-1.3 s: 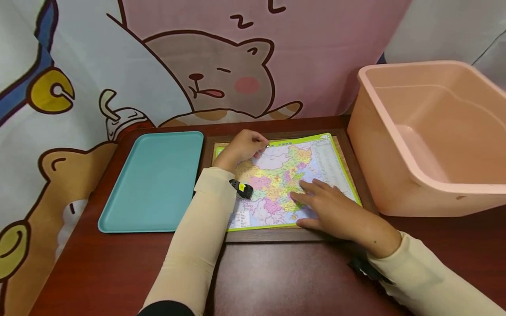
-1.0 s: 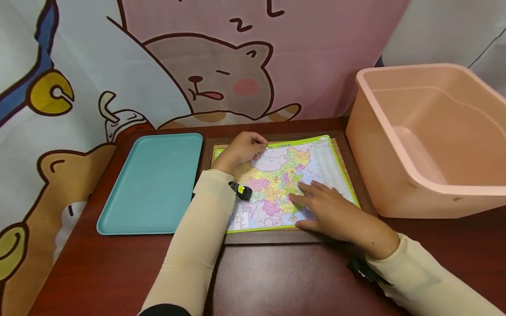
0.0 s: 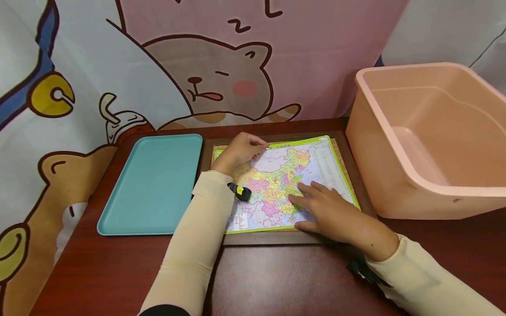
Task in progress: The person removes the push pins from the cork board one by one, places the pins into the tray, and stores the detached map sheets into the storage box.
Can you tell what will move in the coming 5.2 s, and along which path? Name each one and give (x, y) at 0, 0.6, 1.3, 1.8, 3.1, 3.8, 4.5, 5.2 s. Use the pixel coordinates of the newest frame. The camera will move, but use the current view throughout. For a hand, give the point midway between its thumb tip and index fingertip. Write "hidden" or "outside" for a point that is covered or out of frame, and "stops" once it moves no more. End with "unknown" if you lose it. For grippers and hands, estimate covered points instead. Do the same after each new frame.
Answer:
small metal push pin: (268, 147) (268, 148) (268, 148) (268, 150) (270, 150) (270, 150) (264, 145) (246, 153)
left hand: (272, 147) (272, 148) (273, 148) (272, 149) (273, 152) (273, 151) (269, 146) (250, 154)

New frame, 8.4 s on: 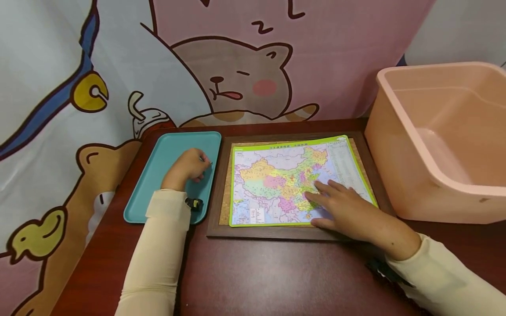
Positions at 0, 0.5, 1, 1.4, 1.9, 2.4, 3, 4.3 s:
left hand: (214, 164) (214, 164) (213, 163) (215, 157) (227, 151) (234, 152) (236, 153) (240, 148)

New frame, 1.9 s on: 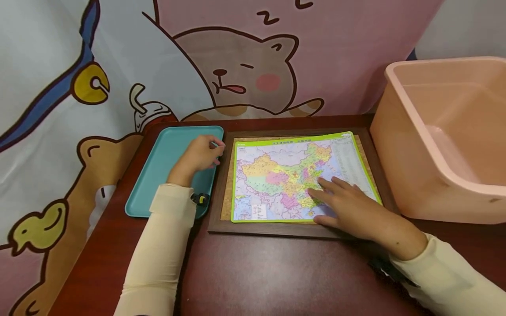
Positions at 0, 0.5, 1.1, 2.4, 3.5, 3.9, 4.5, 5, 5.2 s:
left hand: (229, 147) (237, 148) (238, 148) (242, 144) (245, 134) (246, 134) (249, 136) (254, 137) (255, 138)

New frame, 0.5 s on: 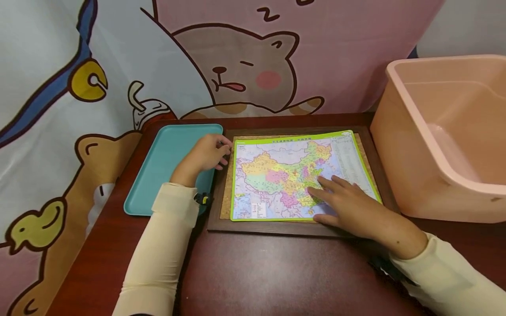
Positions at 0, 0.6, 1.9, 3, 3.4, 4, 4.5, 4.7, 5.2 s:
left hand: (236, 146) (238, 147) (242, 142) (245, 133) (245, 132) (249, 134) (254, 136) stops

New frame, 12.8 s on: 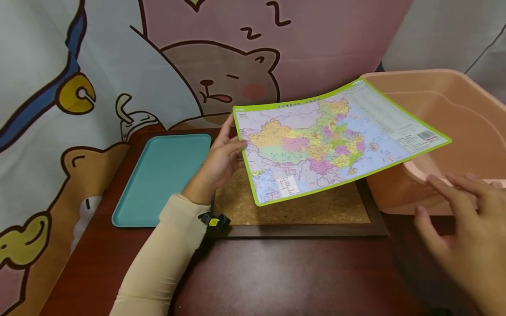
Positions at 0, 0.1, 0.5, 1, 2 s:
green-bordered map sheet: (320, 143) (319, 144) (316, 145) (342, 139) (382, 136)
left hand: (246, 124) (246, 128) (246, 131) (270, 127) (311, 127)
right hand: (433, 191) (430, 193) (414, 200) stops

